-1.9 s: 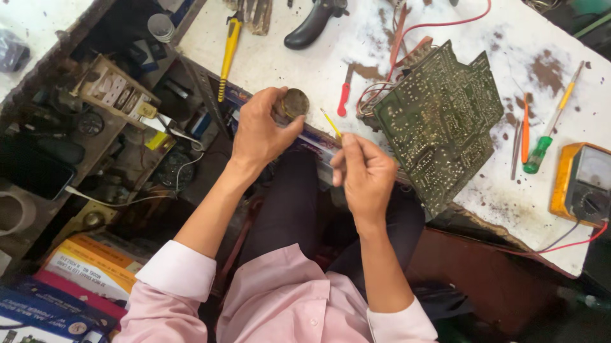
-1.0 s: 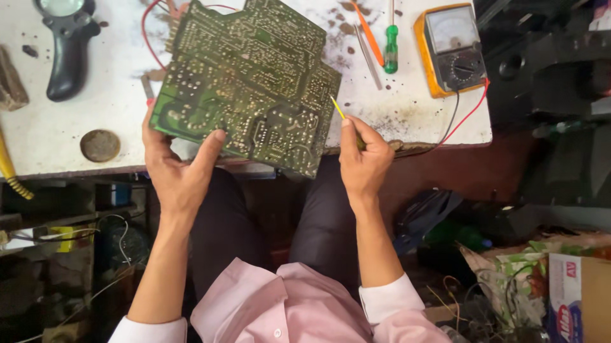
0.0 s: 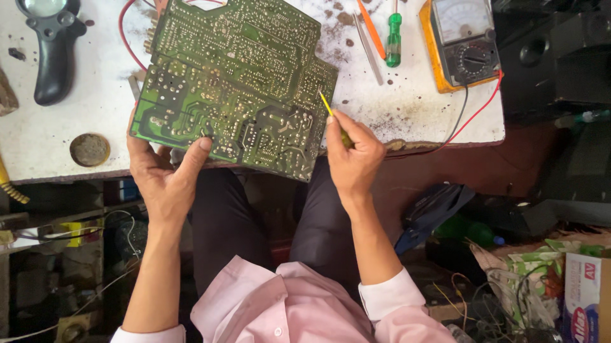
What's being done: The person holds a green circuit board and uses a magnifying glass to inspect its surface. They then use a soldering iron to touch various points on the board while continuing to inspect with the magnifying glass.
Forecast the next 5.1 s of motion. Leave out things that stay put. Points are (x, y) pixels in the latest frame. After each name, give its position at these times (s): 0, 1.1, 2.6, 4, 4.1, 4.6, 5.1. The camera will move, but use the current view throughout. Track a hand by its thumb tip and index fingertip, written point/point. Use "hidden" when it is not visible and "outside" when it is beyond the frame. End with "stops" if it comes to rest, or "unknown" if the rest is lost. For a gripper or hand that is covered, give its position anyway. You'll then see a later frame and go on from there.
large green circuit board: (237, 88) (235, 86) (234, 83) (230, 86) (229, 85) (236, 87) (251, 96)
small yellow screwdriver: (330, 111) (328, 116) (323, 100) (315, 114) (319, 118) (340, 52) (288, 73)
left hand: (207, 142)/(151, 106) (205, 141)/(149, 107) (203, 138)/(147, 105) (197, 142)/(141, 107) (196, 140)/(137, 105) (191, 141)/(127, 107) (173, 189)/(100, 165)
right hand: (333, 119)/(338, 108) (326, 124)/(329, 123) (327, 109)/(323, 121) (323, 118)/(318, 139) (327, 118)/(321, 138) (352, 58)/(356, 59) (298, 101)/(309, 92)

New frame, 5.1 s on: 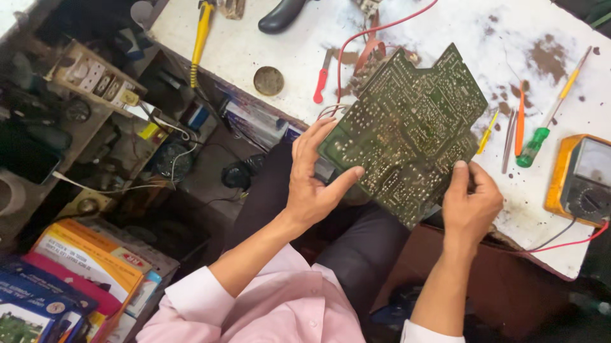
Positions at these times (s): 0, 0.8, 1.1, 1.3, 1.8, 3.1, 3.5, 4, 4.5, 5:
large green circuit board: (409, 133) (376, 155) (373, 158) (354, 158) (340, 160) (341, 146) (340, 144) (348, 142) stops
yellow-handled soldering iron: (204, 19) (204, 19) (204, 19) (204, 19) (180, 18) (438, 265) (455, 283) (452, 284) (440, 258) (427, 250)
left hand: (359, 171)/(332, 123) (325, 201)/(290, 158) (322, 196)/(277, 152) (315, 185)/(278, 141) (302, 176)/(306, 162) (299, 172)/(310, 164) (306, 172)/(315, 165) (313, 178)/(315, 164) (321, 176)/(318, 160) (321, 176)/(318, 160)
right hand: (461, 164)/(469, 162) (445, 180)/(441, 178) (439, 183)/(455, 182) (351, 147)/(357, 142) (136, 54)/(130, 24) (458, 279)/(455, 267) (479, 292)/(465, 291) (476, 285)/(462, 279) (461, 268)/(459, 260) (452, 259)/(446, 258)

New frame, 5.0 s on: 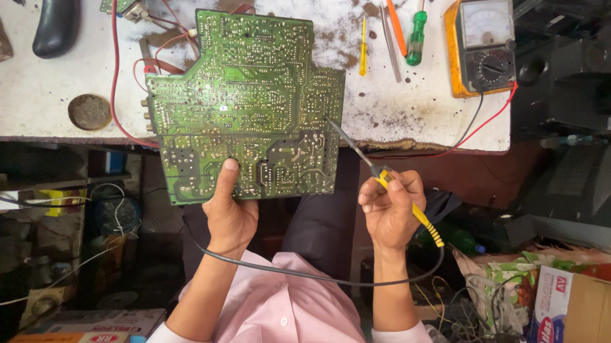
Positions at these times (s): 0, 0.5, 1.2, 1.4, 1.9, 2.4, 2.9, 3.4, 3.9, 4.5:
large green circuit board: (246, 111) (245, 111) (243, 111) (244, 110) (243, 110) (233, 114) (247, 111) stops
yellow-handled soldering iron: (384, 177) (378, 176) (380, 180) (379, 179) (386, 186) (411, 177) (407, 189) (386, 178) (381, 178) (383, 184)
right hand: (397, 181)/(393, 182) (396, 180)/(386, 176) (394, 184)/(392, 186) (394, 184)/(391, 186) (396, 192)/(398, 192) (424, 178)/(414, 172) (424, 191)/(421, 195) (403, 181)/(398, 185) (396, 182)/(391, 184) (396, 191)/(396, 192)

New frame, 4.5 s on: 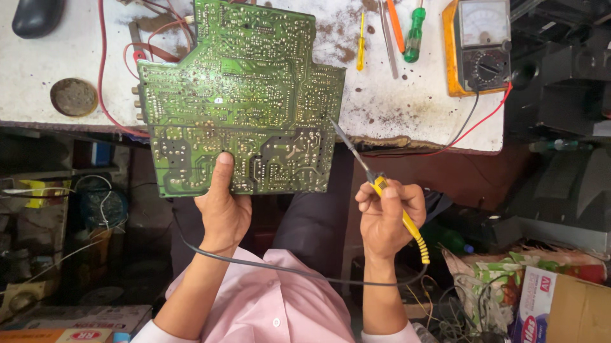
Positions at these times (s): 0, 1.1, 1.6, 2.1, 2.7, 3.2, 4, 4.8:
yellow-handled soldering iron: (378, 184) (388, 187) (382, 182) (375, 177) (371, 185) (393, 179) (376, 180) (389, 181)
right hand: (392, 191)/(392, 192) (402, 192)/(401, 195) (400, 185)/(396, 189) (392, 179)/(388, 182) (384, 193)/(385, 194) (408, 182)/(401, 184) (390, 186)/(390, 187) (405, 184)/(399, 186)

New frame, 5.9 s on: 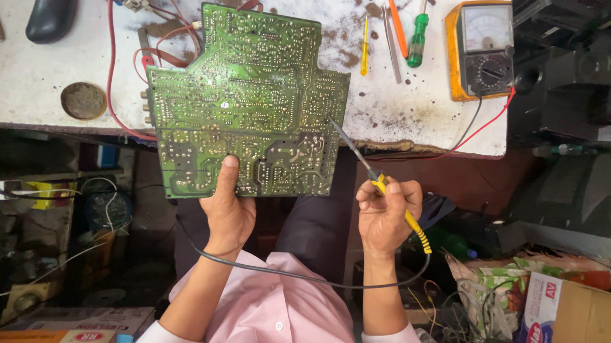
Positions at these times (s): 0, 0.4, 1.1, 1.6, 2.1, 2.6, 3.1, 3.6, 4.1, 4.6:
large green circuit board: (248, 108) (249, 108) (228, 110) (244, 109) stops
yellow-handled soldering iron: (379, 182) (379, 181) (401, 183) (395, 188) (379, 179) (377, 178) (376, 184) (376, 178) (380, 186) (391, 181)
left hand: (230, 162)/(218, 143) (230, 161)/(219, 144) (217, 165)/(215, 149) (227, 163)/(216, 147) stops
right hand: (396, 185)/(393, 190) (397, 185)/(394, 189) (418, 183)/(403, 180) (413, 192)/(410, 197) (395, 182)/(392, 187) (395, 179)/(389, 184) (390, 187)/(389, 191) (393, 181)/(388, 184) (394, 192)/(394, 195) (407, 186)/(403, 187)

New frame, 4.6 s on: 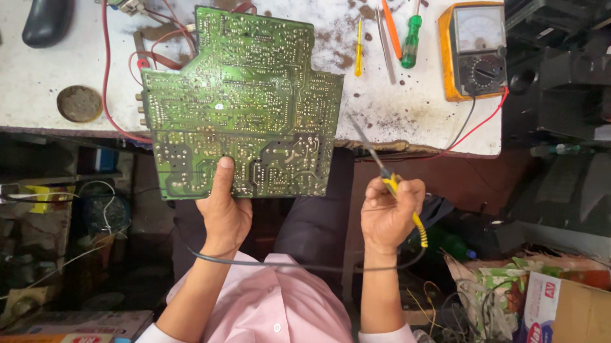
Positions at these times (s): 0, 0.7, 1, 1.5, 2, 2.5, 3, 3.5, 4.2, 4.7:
yellow-handled soldering iron: (390, 182) (376, 173) (377, 173) (375, 174) (375, 174) (401, 182) (376, 170) (377, 170) (373, 175) (399, 182)
right hand: (407, 186)/(402, 188) (395, 176)/(391, 180) (394, 175)/(390, 179) (393, 176)/(389, 180) (392, 175)/(389, 179) (418, 180)/(407, 181) (394, 173)/(391, 176) (394, 172)/(388, 176) (390, 180)/(390, 184) (412, 181)/(404, 184)

